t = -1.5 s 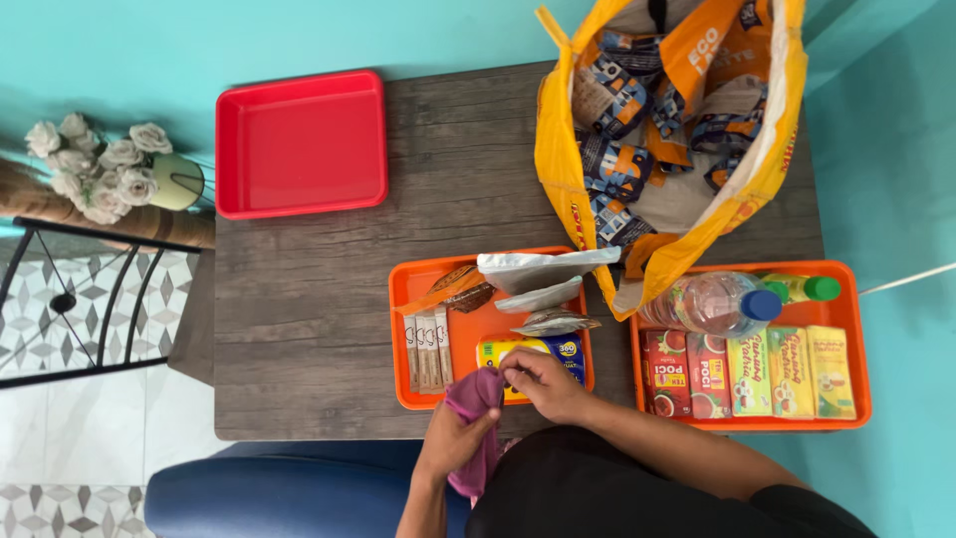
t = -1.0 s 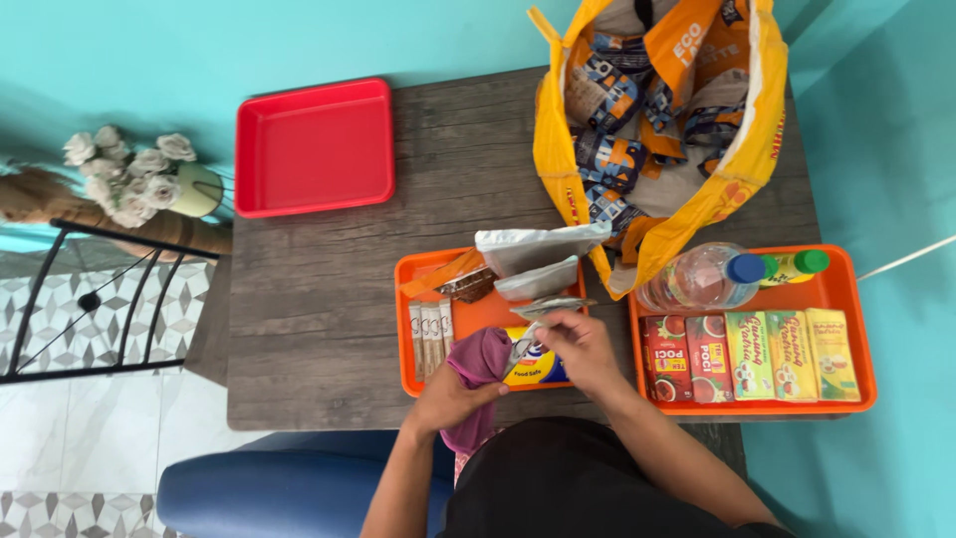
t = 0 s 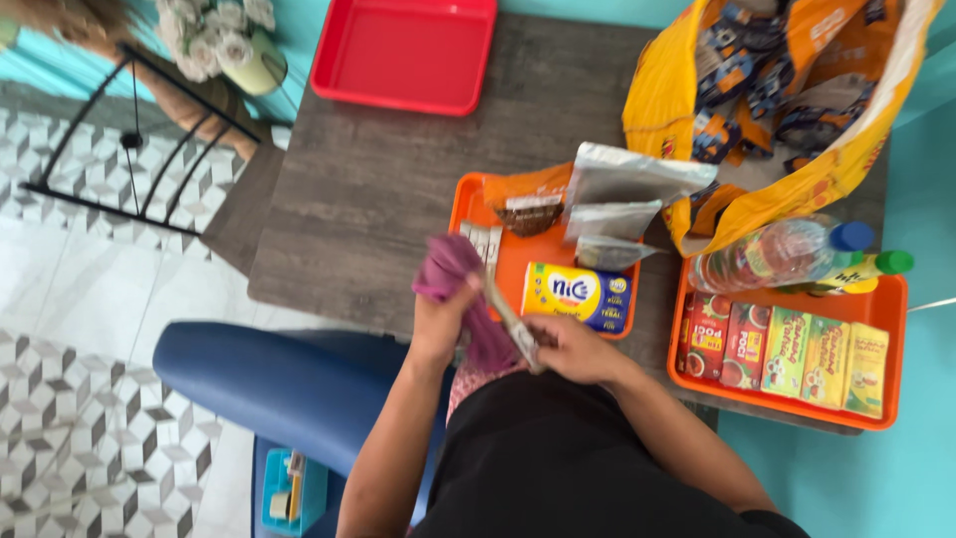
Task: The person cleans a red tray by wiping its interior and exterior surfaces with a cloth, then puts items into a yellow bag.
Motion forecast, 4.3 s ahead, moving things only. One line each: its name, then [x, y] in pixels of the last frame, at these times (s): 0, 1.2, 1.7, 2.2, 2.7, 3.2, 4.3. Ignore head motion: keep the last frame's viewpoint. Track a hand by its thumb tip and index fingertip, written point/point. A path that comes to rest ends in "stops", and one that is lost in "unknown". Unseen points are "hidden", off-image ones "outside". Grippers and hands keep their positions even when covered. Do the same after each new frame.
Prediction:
purple cloth: [460, 291] [474, 268] [468, 288] [443, 298] [462, 320] [486, 329] [459, 314]
brown and white stick sachet: [511, 321] [514, 252] [510, 248] [482, 280] [493, 288] [493, 278] [494, 318]
left hand: [476, 277]/[468, 256] [461, 268]/[480, 247] [443, 321]/[486, 269] [422, 304]/[449, 272] [446, 333]/[454, 289] [475, 332]/[482, 329] [464, 306]/[462, 293]
right hand: [535, 355]/[513, 343] [526, 307]/[531, 258] [516, 307]/[523, 253] [497, 330]/[496, 288] [502, 332]/[500, 292] [506, 335]/[503, 291] [515, 340]/[513, 323]

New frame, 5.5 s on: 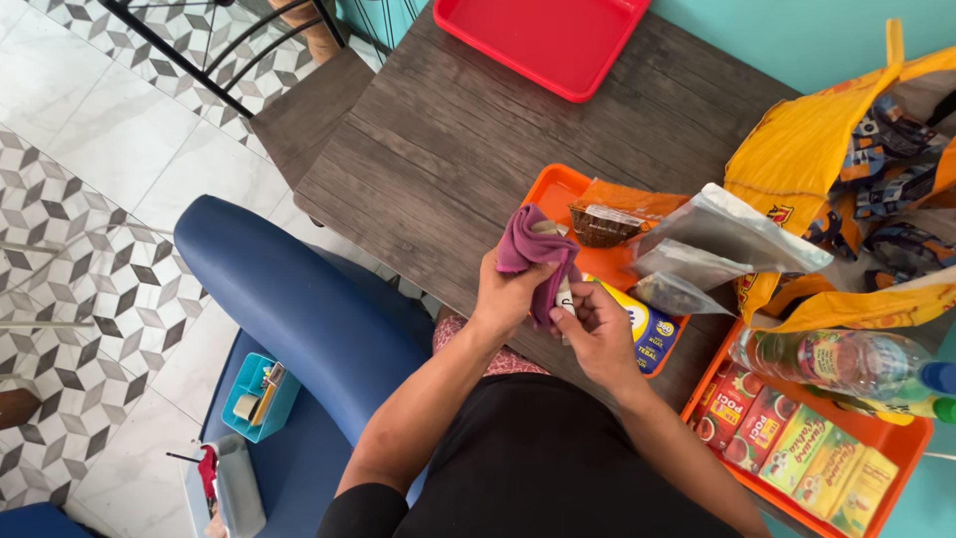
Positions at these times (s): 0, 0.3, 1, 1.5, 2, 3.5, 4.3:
purple cloth: [536, 254] [531, 248] [543, 256] [545, 244] [542, 250] [546, 296] [568, 296]
brown and white stick sachet: [560, 276] [560, 278] [561, 241] [571, 247] [562, 253] [648, 280] [581, 240]
left hand: [551, 256]/[553, 236] [547, 243]/[546, 221] [574, 266]/[568, 248] [577, 254]/[574, 234] [578, 256]/[571, 240] [559, 325]/[564, 299] [592, 306]/[593, 284]
right hand: [554, 312]/[558, 293] [551, 310]/[551, 292] [564, 291]/[566, 274] [577, 291]/[572, 282] [564, 308]/[564, 305] [709, 254]/[710, 259] [588, 309]/[596, 308]

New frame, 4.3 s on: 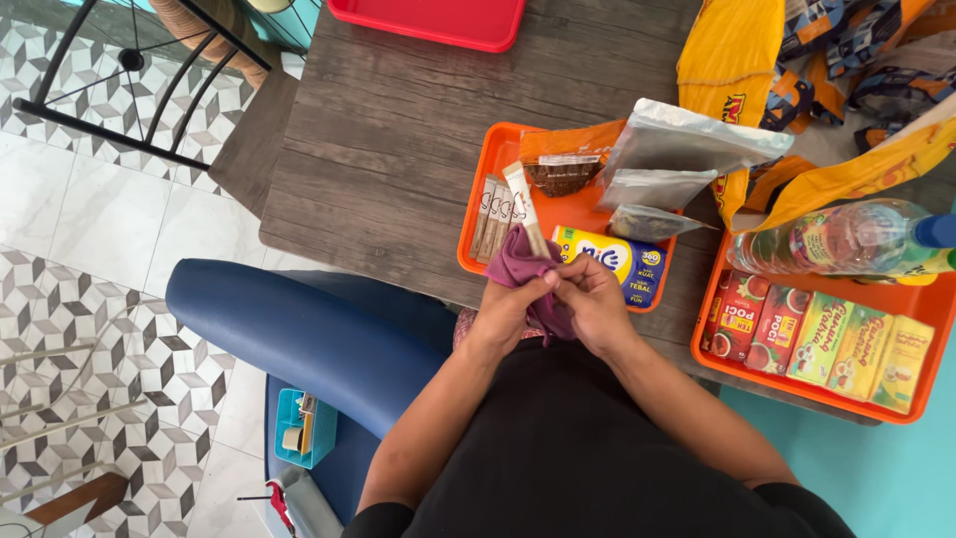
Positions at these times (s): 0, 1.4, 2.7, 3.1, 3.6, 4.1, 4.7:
purple cloth: [526, 272] [500, 292] [523, 321] [509, 317] [511, 313] [499, 311] [478, 321]
brown and white stick sachet: [526, 211] [495, 246] [562, 276] [553, 273] [544, 274] [547, 254] [531, 238]
left hand: [550, 276]/[549, 253] [530, 291]/[522, 273] [554, 329]/[544, 306] [523, 316]/[518, 300] [533, 313]/[525, 300] [519, 304]/[512, 294] [491, 310]/[482, 303]
right hand: [554, 277]/[562, 274] [536, 298]/[527, 277] [552, 258]/[551, 254] [549, 254]/[550, 250] [535, 285]/[535, 276] [547, 249]/[545, 255] [528, 233]/[543, 214]

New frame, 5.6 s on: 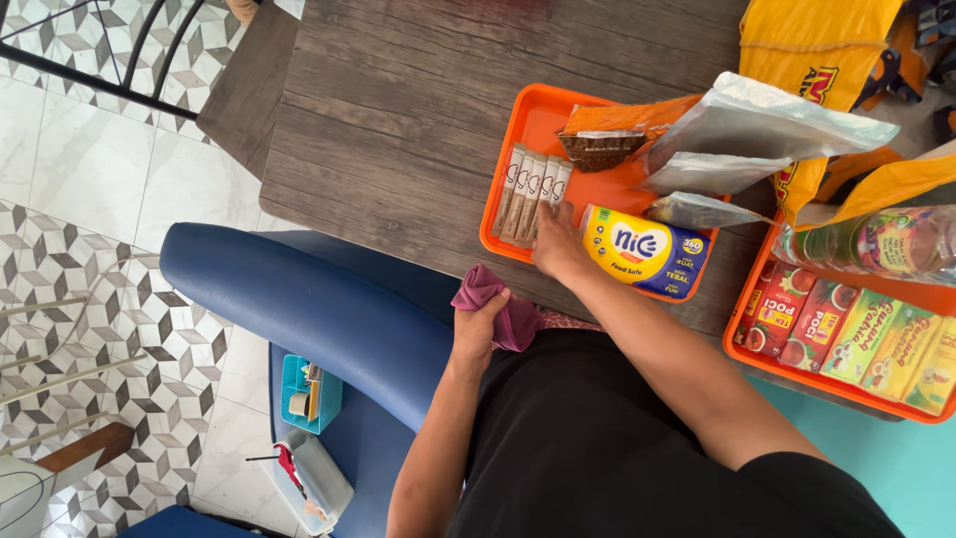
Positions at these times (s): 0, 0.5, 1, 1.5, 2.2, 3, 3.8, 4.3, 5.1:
purple cloth: [494, 303] [497, 302] [497, 302] [495, 300] [503, 299] [560, 290] [512, 266] [503, 250] [516, 248]
left hand: [506, 290]/[501, 285] [507, 290]/[503, 284] [505, 290]/[500, 284] [503, 288]/[500, 283] [506, 287]/[505, 277] [531, 243]/[556, 240] [481, 231]/[493, 229] [481, 218]/[489, 212] [492, 220]/[500, 204]
right hand: [539, 245]/[546, 201] [537, 244]/[548, 208] [517, 241]/[508, 203] [521, 240]/[512, 205] [531, 257]/[523, 215] outside [886, 33]/[950, 13] [920, 37]/outside outside

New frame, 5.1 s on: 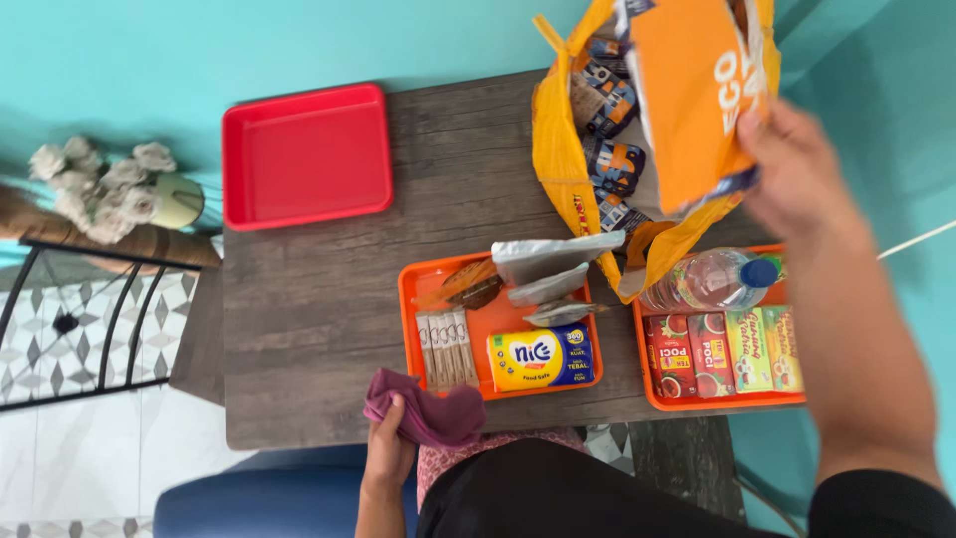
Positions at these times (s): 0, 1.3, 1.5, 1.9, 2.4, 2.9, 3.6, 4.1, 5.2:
purple cloth: [426, 409] [405, 500] [405, 504] [381, 501] [400, 496] [427, 523] [397, 477] [427, 522] [426, 463]
orange and blue Ecolatte pouch: [693, 97] [496, 481] [470, 486] [435, 487] [495, 451] [490, 444] [478, 465] [493, 475] [516, 463]
left hand: [395, 397]/[401, 378] [391, 523]/[401, 483] [433, 537]/[425, 490] [423, 517]/[399, 478] [432, 513]/[415, 480] [454, 533]/[449, 510] [402, 482]/[405, 447] [457, 533]/[436, 504] [437, 472]/[423, 447]
right hand: [749, 113]/[721, 95] [553, 507]/[496, 475] [528, 504]/[481, 471] outside/[450, 476] [515, 488]/[479, 473] [491, 482]/[477, 456] [493, 473]/[469, 458] [512, 499]/[471, 473] [533, 513]/[501, 484]

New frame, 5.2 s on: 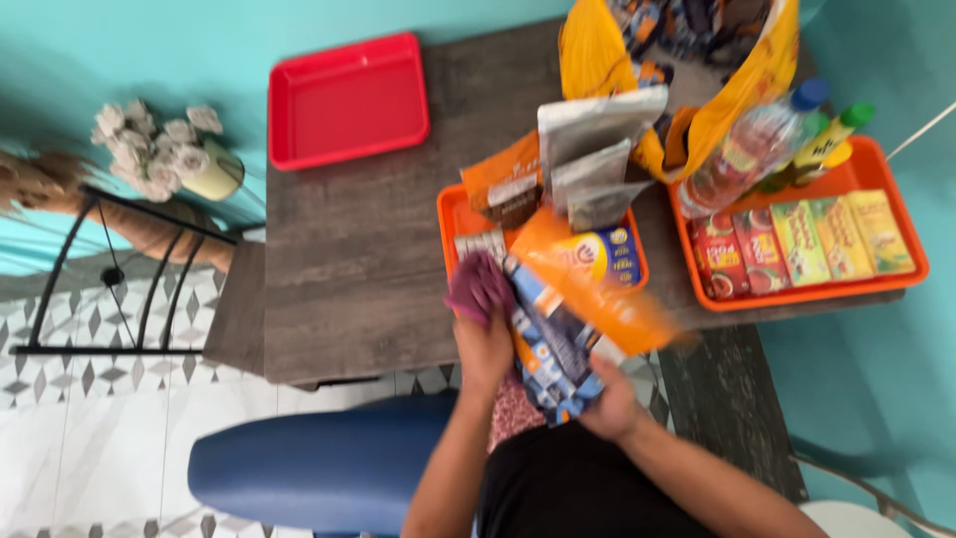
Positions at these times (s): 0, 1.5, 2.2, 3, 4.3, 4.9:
purple cloth: [480, 290] [490, 306] [483, 311] [419, 321] [481, 321] [552, 348]
orange and blue Ecolatte pouch: [571, 314] [564, 316] [593, 286] [533, 253] [560, 276] [548, 274]
left hand: [491, 299]/[477, 273] [503, 325]/[490, 296] [515, 329]/[507, 305] [448, 322]/[438, 302] [523, 331]/[510, 310] [578, 369]/[591, 331]
right hand: [593, 356]/[555, 338] [592, 348]/[540, 331] [653, 326]/[580, 306] [554, 317]/[559, 310] [580, 348]/[574, 312] [577, 329]/[563, 321]

